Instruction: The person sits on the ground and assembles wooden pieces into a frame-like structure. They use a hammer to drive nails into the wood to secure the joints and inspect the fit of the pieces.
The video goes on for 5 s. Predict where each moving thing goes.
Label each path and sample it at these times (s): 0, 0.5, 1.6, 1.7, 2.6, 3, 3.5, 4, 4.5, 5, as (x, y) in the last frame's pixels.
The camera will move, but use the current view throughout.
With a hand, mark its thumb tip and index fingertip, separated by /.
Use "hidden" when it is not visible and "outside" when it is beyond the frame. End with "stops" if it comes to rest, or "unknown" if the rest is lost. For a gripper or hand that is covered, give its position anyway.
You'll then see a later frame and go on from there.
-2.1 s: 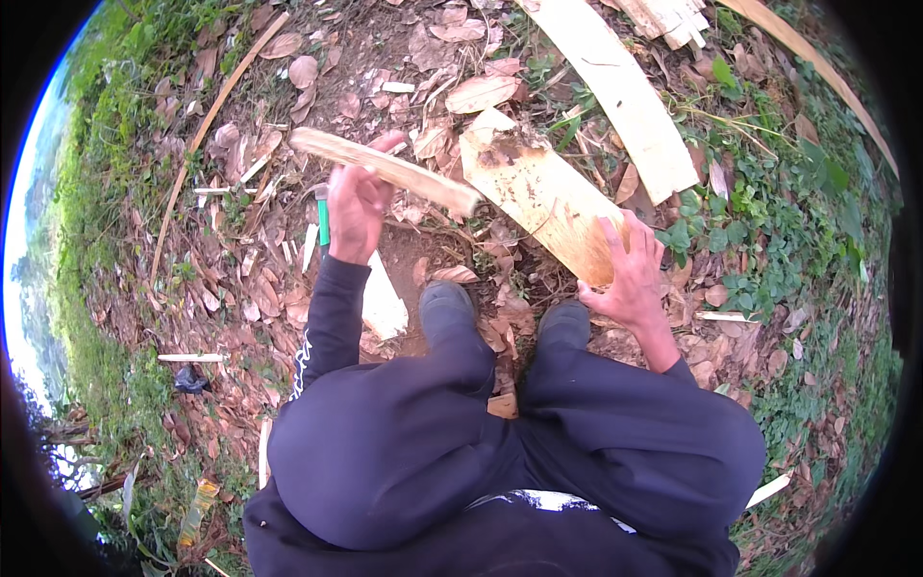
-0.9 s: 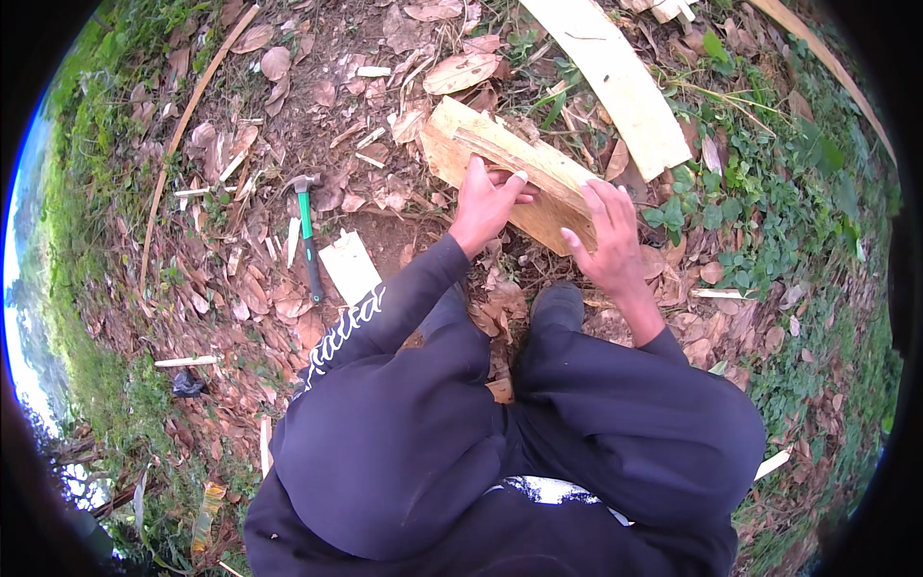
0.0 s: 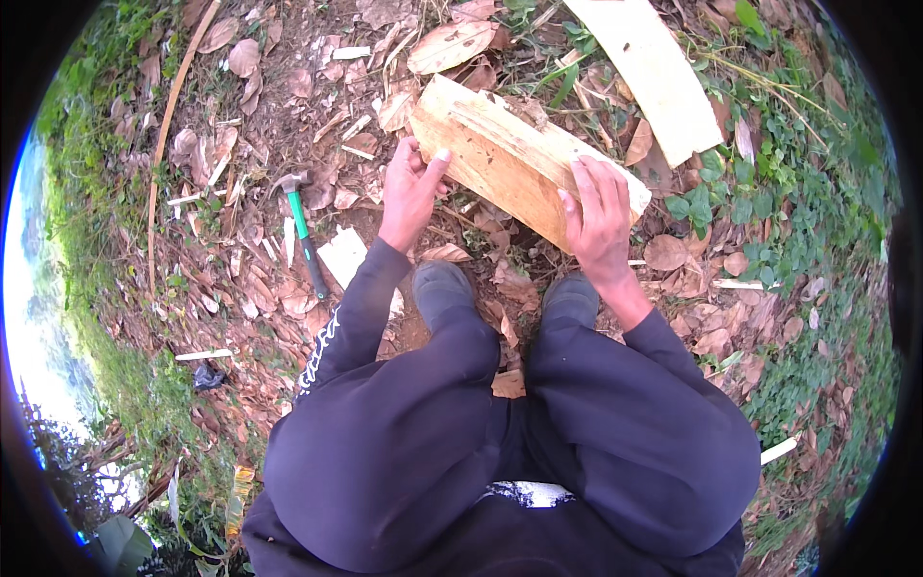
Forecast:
narrow wooden strip: (525, 150) (536, 163) (519, 163) (520, 164) (582, 246) (575, 250) (570, 259) (568, 263) (557, 236) (540, 157)
wide wooden board with angled corners: (515, 169) (524, 186) (517, 194) (519, 196) (569, 273) (563, 275) (560, 282) (558, 283) (544, 259) (541, 188)
rough bark-covered wood scrap: (522, 110) (522, 110) (522, 110) (522, 110) (522, 110) (441, 48) hidden hidden hidden hidden
left hand: (445, 153)/(438, 141) (453, 183)/(438, 179) (451, 193)/(441, 178) (454, 197)/(443, 178) (480, 176)/(468, 137) (418, 62)/(420, 55) (400, 124)/(401, 118) (464, 180)/(468, 167) (381, 186)/(380, 178) (482, 186)/(485, 158)
right hand: (569, 191)/(573, 164) (575, 202)/(579, 175) (578, 205)/(582, 176) (576, 202)/(581, 175) (611, 282)/(616, 262) (608, 282)/(612, 261) (610, 289)/(613, 267) (609, 294)/(613, 271) (621, 279)/(625, 250) (590, 201)/(594, 171)

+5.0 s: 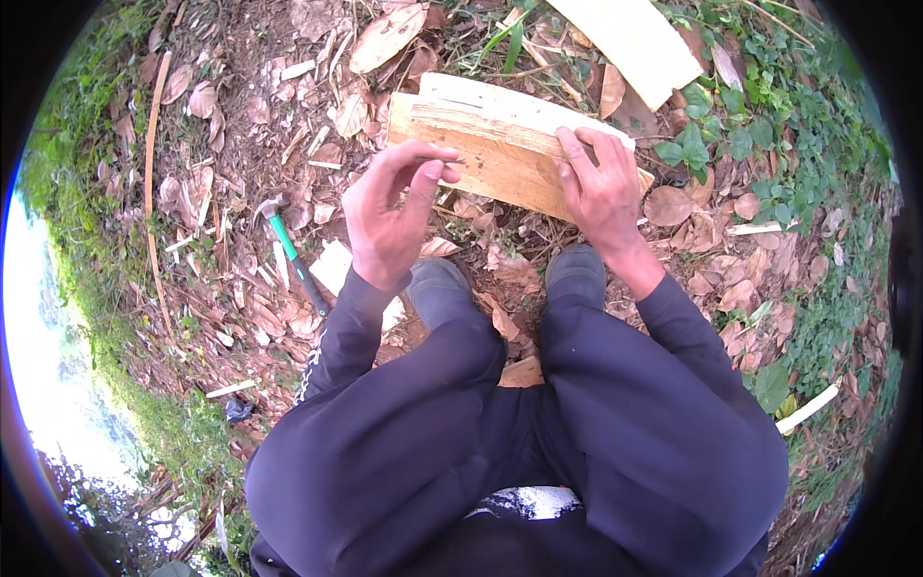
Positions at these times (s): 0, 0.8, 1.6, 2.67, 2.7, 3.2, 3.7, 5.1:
narrow wooden strip: (502, 128) (504, 154) (508, 158) (493, 135) (492, 136) (494, 133) (508, 127) (505, 136)
wide wooden board with angled corners: (511, 160) (512, 169) (524, 177) (503, 166) (502, 167) (502, 161) (523, 140) (517, 148)
metal nail: (450, 160) (525, 145) (524, 140) hidden hidden hidden hidden hidden
left hand: (436, 171)/(430, 141) (509, 187)/(535, 156) (512, 182)/(530, 158) (361, 178)/(371, 178) (359, 176)/(369, 177) (407, 128)/(377, 119) (425, 154)/(401, 115) (428, 153)/(403, 115)
right hand: (567, 164)/(563, 130) (563, 191)/(554, 152) (566, 195)/(555, 155) (559, 167)/(559, 138) (559, 167)/(559, 138) (562, 166)/(563, 138) (599, 158)/(606, 129) (579, 169)/(590, 106)

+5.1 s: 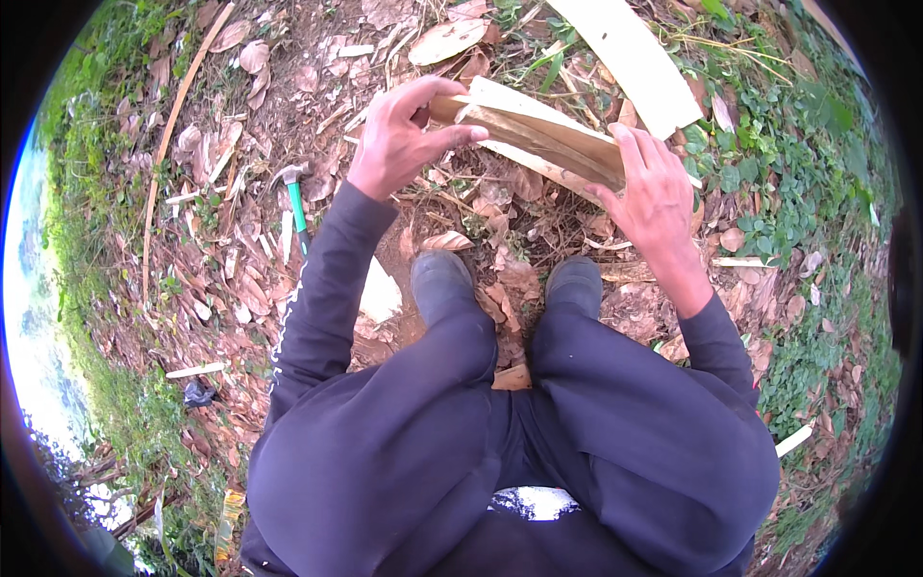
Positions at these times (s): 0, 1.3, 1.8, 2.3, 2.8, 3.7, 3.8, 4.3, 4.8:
narrow wooden strip: (545, 134) (620, 132) (583, 176) (568, 189) (553, 198) (531, 234) (532, 239) (537, 259) (553, 254)
wide wooden board with angled corners: (554, 146) (621, 153) (586, 192) (567, 202) (552, 207) (530, 240) (531, 246) (537, 268) (549, 262)
left hand: (479, 134)/(464, 98) (571, 225)/(565, 158) (518, 221)/(536, 177) (544, 226)/(530, 173) (531, 220)/(522, 189) (516, 244)/(508, 213) (518, 255)/(513, 229) (524, 282)/(514, 253) (538, 283)/(525, 252)
right hand: (598, 177)/(617, 121) (610, 181)/(606, 156) (634, 197)/(643, 143) (614, 200)/(605, 182) (585, 220)/(594, 198) (548, 251)/(558, 231) (550, 259)/(561, 236) (560, 270)/(562, 247) (574, 261)/(572, 239)

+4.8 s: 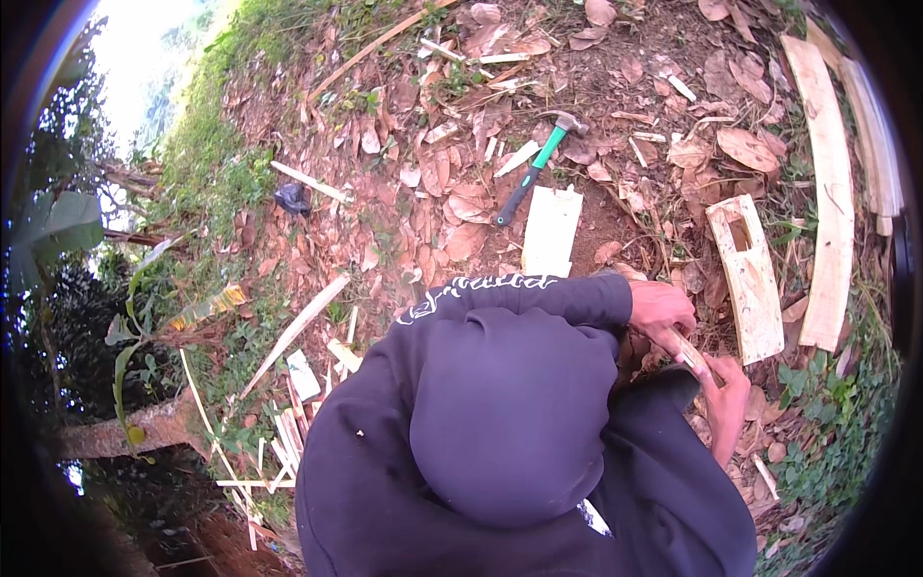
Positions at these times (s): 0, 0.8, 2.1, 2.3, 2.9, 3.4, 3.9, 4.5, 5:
narrow wooden strip: (692, 353) (690, 350) (729, 328) (804, 297) (790, 276) hidden hidden hidden hidden
wide wooden board with angled corners: (685, 356) (683, 355) (717, 341) (795, 304) (778, 281) (766, 296) (732, 303) (739, 294) (739, 291)
left hand: (672, 364)/(677, 336) (672, 364)/(677, 338) (697, 323)/(704, 299) (770, 276)/(786, 249) (742, 236)/(770, 195) (739, 232)/(746, 211) (712, 245)/(708, 225) (718, 240)/(714, 220) (720, 236)/(732, 211)
right hand: (698, 371)/(708, 354) (696, 376)/(707, 361) (750, 377)/(762, 363) (814, 363)/(828, 341) (801, 356)/(813, 342) (791, 361)/(802, 347) (768, 351)/(776, 339) (763, 319)/(775, 299) (764, 318)/(773, 297)

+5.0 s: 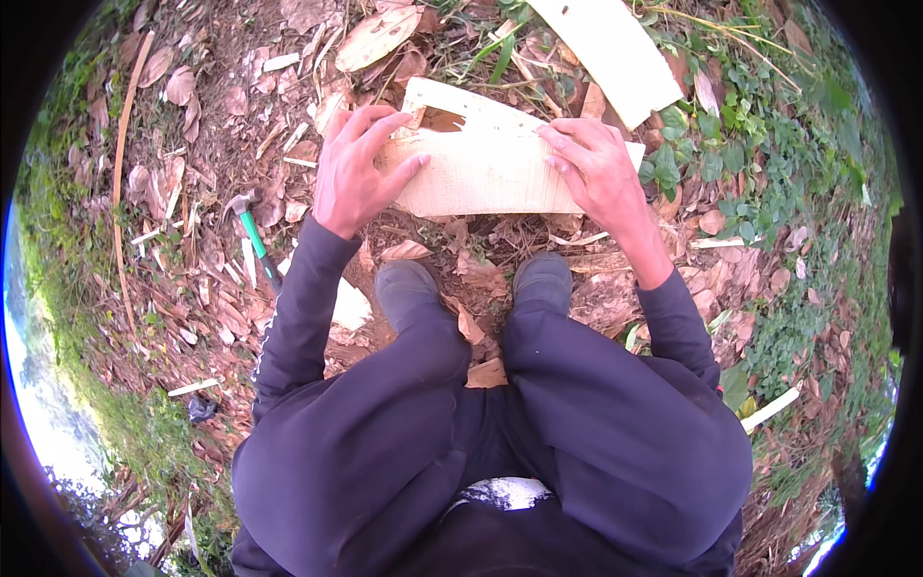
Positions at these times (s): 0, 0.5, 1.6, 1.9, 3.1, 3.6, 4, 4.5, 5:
metal nail: hidden hidden hidden hidden (413, 122) (487, 129) hidden hidden hidden
left hand: (418, 152)/(407, 115) (466, 154)/(464, 132) (457, 149)/(460, 126) (457, 150)/(459, 125) (408, 126)/(426, 109) (485, 139)/(492, 122) (429, 133)/(446, 134) (451, 151)/(459, 121) (454, 148)/(459, 121)
right hand: (554, 159)/(543, 131) (555, 157)/(542, 130) (546, 165)/(527, 133) (543, 167)/(526, 135) (534, 166)/(529, 132) stops

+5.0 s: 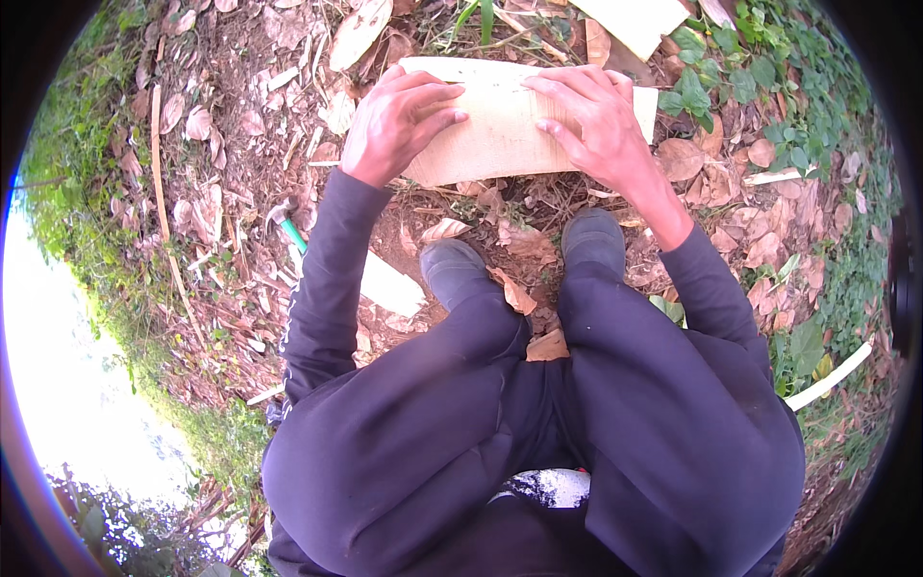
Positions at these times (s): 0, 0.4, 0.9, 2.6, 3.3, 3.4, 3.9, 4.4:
metal nail: hidden hidden hidden (441, 95) (499, 100) (498, 101) hidden hidden
left hand: (460, 117)/(459, 89) (501, 178)/(480, 82) (482, 170)/(478, 78) (440, 100)/(443, 70) (489, 108)/(492, 95) (492, 111)/(492, 97) (495, 112)/(505, 98) (500, 94)/(506, 79)

